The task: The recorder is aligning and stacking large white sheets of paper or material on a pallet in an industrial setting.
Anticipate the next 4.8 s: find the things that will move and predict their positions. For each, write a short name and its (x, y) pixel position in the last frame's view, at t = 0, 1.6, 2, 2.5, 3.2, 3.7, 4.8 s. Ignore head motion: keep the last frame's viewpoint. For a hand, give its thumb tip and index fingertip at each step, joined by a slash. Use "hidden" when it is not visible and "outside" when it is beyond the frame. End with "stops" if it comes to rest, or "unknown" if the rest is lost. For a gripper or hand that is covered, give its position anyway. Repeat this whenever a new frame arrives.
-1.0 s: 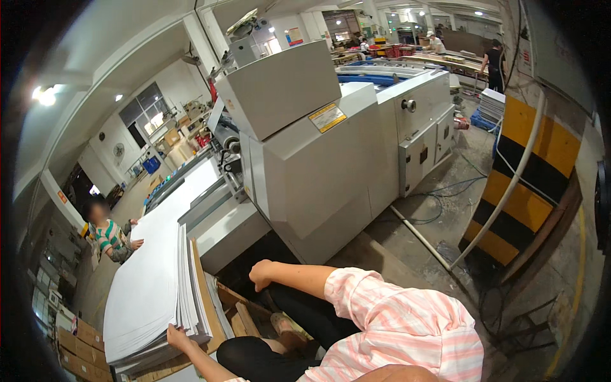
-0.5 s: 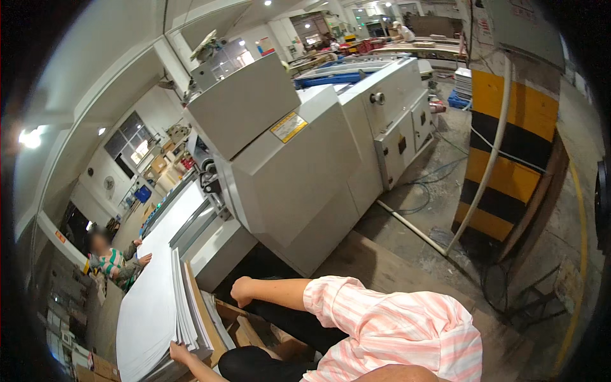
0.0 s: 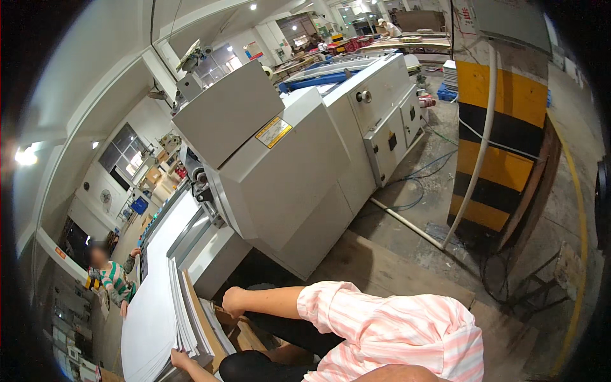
bunch of large white sheets: (151, 320) (152, 320) (155, 320) (153, 319) (156, 316) (147, 332) (143, 338)
right hand: (237, 315)/(236, 310) (239, 318)/(238, 311) (245, 317)/(243, 312) (247, 317)/(248, 314) (249, 317)/(251, 311) (218, 319)/(223, 313) (179, 348)/(175, 347)

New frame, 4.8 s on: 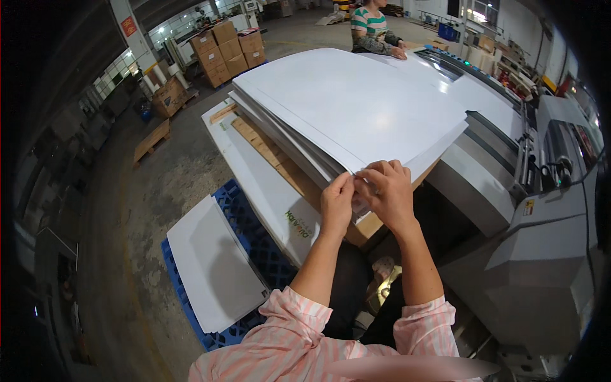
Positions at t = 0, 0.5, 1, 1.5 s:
left hand: (352, 177)/(358, 180) (341, 171)/(350, 164) (340, 177)/(341, 168) (349, 180)/(335, 169)
right hand: (363, 182)/(363, 175) (376, 177)/(374, 170) (363, 182)/(368, 175) (360, 173)/(366, 175)

